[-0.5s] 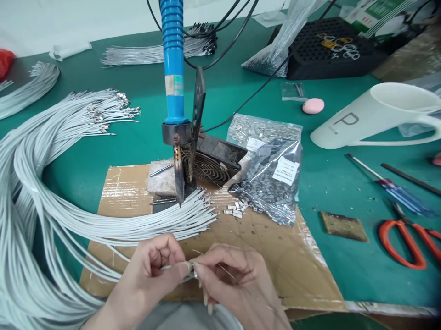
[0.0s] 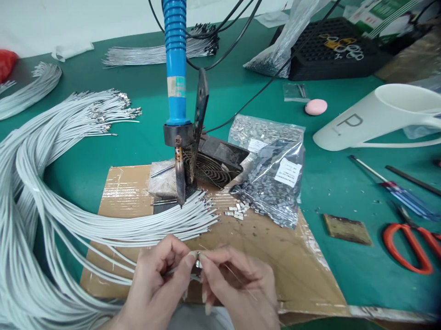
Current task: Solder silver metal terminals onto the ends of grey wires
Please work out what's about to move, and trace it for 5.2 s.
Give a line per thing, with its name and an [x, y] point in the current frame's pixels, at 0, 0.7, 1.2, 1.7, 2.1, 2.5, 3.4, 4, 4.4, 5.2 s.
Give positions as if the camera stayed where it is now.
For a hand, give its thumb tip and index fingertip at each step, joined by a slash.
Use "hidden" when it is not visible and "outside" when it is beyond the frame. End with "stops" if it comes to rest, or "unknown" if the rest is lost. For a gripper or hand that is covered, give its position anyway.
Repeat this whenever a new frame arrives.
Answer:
grey wire: [172, 270] [166, 256] [169, 256] [166, 253] [166, 253] [166, 257] [169, 256] [170, 250] [162, 235] [158, 219]
silver metal terminal: [198, 263] [195, 253] [196, 249] [198, 249] [197, 250] [193, 248] [197, 247] [199, 243] [188, 226] [181, 209]
thin solder wire: [229, 269] [232, 268] [232, 265] [236, 268] [238, 277] [228, 271] [245, 271] [246, 275] [221, 240] [203, 225]
left hand: [199, 252]/[186, 272] [195, 248]/[185, 253] [195, 248]/[187, 253] [195, 243]/[182, 249] [195, 244]/[181, 249] [193, 242]/[182, 252] [196, 251]/[190, 253] [195, 248]/[188, 251] [181, 225]/[177, 233] [182, 213]/[174, 215]
right hand: [196, 254]/[194, 268] [196, 250]/[190, 246] [197, 244]/[189, 242] [201, 247]/[194, 242] [201, 251]/[193, 243] [209, 259]/[196, 254] [202, 244]/[195, 241] [210, 239]/[196, 237] [220, 229]/[221, 246] [202, 220]/[201, 234]

